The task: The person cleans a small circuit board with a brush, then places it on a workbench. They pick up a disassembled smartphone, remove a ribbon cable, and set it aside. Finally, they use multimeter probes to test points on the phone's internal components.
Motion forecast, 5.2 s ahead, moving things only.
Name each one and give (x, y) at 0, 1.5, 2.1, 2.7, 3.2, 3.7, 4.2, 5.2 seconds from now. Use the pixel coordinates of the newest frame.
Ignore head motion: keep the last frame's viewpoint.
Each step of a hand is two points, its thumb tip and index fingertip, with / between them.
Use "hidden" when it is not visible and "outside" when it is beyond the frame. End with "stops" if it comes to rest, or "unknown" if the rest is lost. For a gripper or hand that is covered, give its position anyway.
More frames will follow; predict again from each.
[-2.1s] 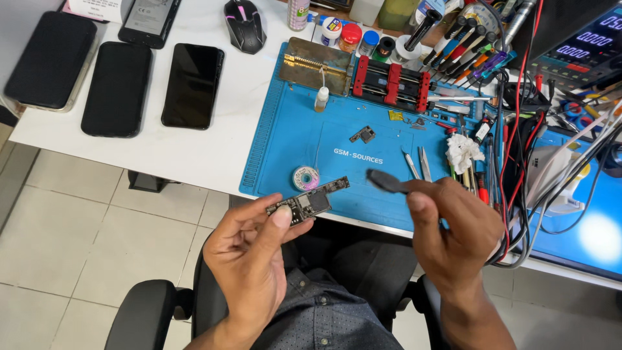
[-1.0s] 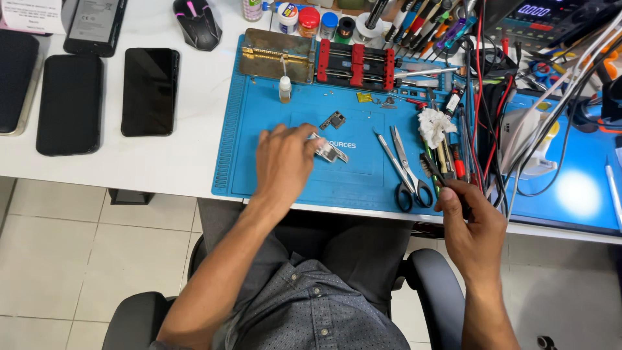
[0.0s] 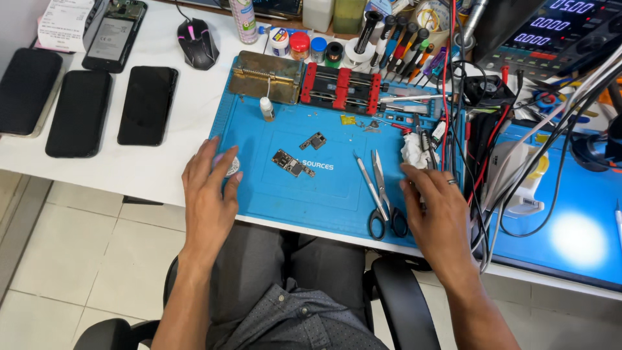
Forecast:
crumpled white tissue: (415, 151) (323, 219) (391, 191) (417, 183) stops
detached black phone screen: (148, 105) (148, 105) (148, 105) (148, 105) (148, 105) (136, 101) (155, 122) (135, 105)
left hand: (236, 174)/(235, 152) (305, 210)/(325, 192) (281, 169)/(294, 148) (274, 170)/(281, 138) (200, 123)/(181, 107) (131, 119)/(109, 101) (90, 142)/(169, 118) (142, 131)/(114, 100)
right hand: (406, 182)/(405, 166) (324, 218)/(320, 204) (380, 191)/(383, 185) (331, 184)/(326, 168) (313, 179)/(307, 165) (317, 181)/(310, 169) (313, 185)/(312, 174) (314, 185)/(311, 175)

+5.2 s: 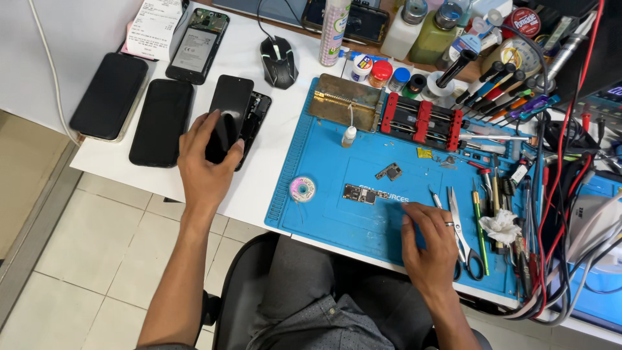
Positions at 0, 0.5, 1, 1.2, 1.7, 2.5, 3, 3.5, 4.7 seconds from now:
detached black phone screen: (228, 117) (229, 114) (212, 112) (192, 111) (163, 114) (166, 100) (169, 102) (165, 109) (162, 107)
left hand: (239, 145)/(217, 112) (238, 142)/(215, 110) (224, 141)/(201, 114) (210, 137)/(187, 113) (193, 140)/(167, 115) (193, 135)/(176, 111) (187, 135)/(185, 118) (184, 131)/(190, 118) (183, 131)/(190, 118)
right hand: (406, 218)/(403, 207) (402, 218)/(398, 208) (401, 219)/(394, 212) (367, 211)/(358, 200) (272, 127)/(267, 105) (276, 115)/(273, 109) (285, 128)/(278, 119) (284, 134)/(276, 122) (259, 141)/(254, 135)

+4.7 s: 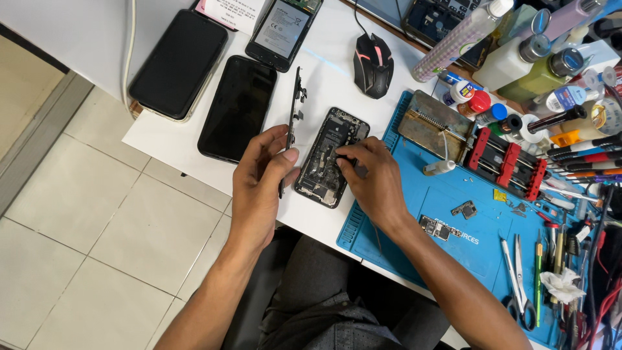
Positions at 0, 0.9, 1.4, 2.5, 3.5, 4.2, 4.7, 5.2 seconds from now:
detached black phone screen: (292, 126) (298, 129) (311, 135) (329, 156) stops
open phone body with exposed internals: (330, 157) (322, 154) (362, 165) (457, 286) (457, 285) (455, 273) (461, 279) (461, 283)
left hand: (298, 152)/(289, 128) (306, 157)/(279, 127) (322, 165)/(292, 134) (437, 234)/(452, 219) (430, 302)/(459, 245) (419, 285)/(455, 235) (453, 298)/(459, 272) (465, 278)/(460, 272)
right hand: (342, 159)/(337, 151) (301, 203)/(348, 137) (358, 214)/(399, 151) (492, 261)/(494, 239) (484, 290)/(494, 262) (532, 319)/(545, 305) (503, 317)/(508, 304) (522, 325)/(525, 313)

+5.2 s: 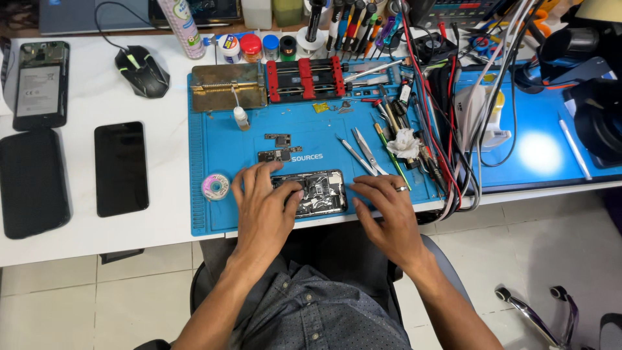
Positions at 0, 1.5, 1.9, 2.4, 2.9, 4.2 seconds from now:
red multimeter probe: hidden (506, 251) (481, 229) (480, 232) (478, 231) (471, 230)
black multimeter probe: hidden (499, 241) (472, 227) (473, 228) (472, 229) (465, 227)
left hand: (300, 190)/(297, 187) (290, 191)/(292, 194) (282, 187)/(288, 186) (282, 184)/(289, 185) (286, 184)/(290, 184) (295, 203)/(297, 193)
right hand: (355, 196)/(349, 185) (529, 211)/(530, 213) (506, 211)/(507, 215) (503, 208)/(503, 215) (499, 207)/(499, 217) (493, 208)/(490, 221)

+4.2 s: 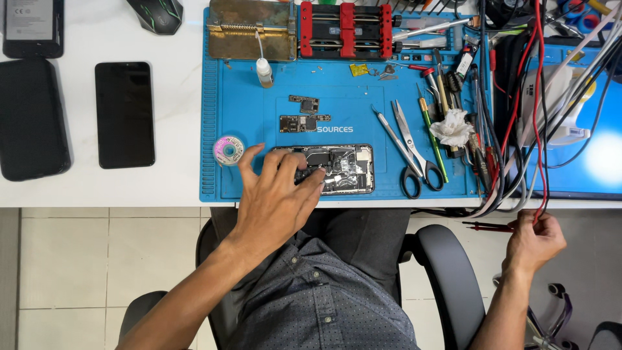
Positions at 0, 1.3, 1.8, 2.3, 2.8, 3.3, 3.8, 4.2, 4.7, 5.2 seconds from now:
red multimeter probe: (499, 229) (497, 229) (497, 229) (491, 228) (478, 223) (562, 275) (611, 273) outside outside outside
black multimeter probe: (493, 225) (492, 224) (492, 224) (486, 223) (518, 241) (559, 264) (610, 265) outside outside outside
left hand: (318, 185)/(322, 174) (320, 159)/(319, 165) (306, 151)/(321, 147) (327, 160)/(321, 153) (308, 169)/(307, 164) (318, 186)/(320, 170) unknown
right hand: (531, 210)/(524, 224) (528, 210)/(521, 221) (529, 210)/(523, 222) (517, 209)/(510, 215) (469, 211)/(460, 216) (544, 244)/(504, 265) outside outside outside outside

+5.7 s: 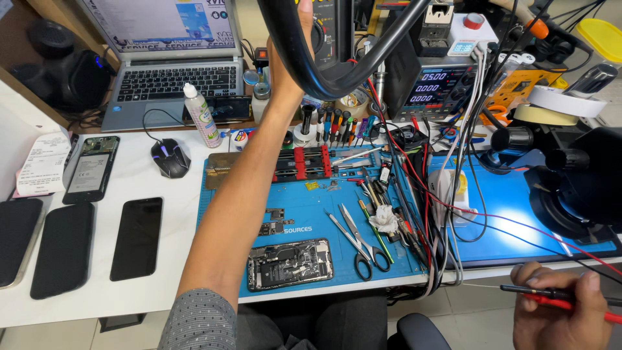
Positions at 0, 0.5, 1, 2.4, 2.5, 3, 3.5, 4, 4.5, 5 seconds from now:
red multimeter probe: (566, 305) (565, 310) (454, 305) (305, 273) stops
black multimeter probe: (554, 294) (550, 297) (452, 293) (236, 296) (236, 297) (235, 296) (238, 292) (238, 290) (238, 288) (239, 285)
left hand: (311, 11)/(300, 52) (309, 15)/(311, 11) (336, 249)/(344, 226) (268, 265)/(262, 263) stops
right hand: (588, 275)/(536, 284) (588, 283)/(533, 283) (435, 289)/(408, 254) (282, 265)/(284, 260) stops

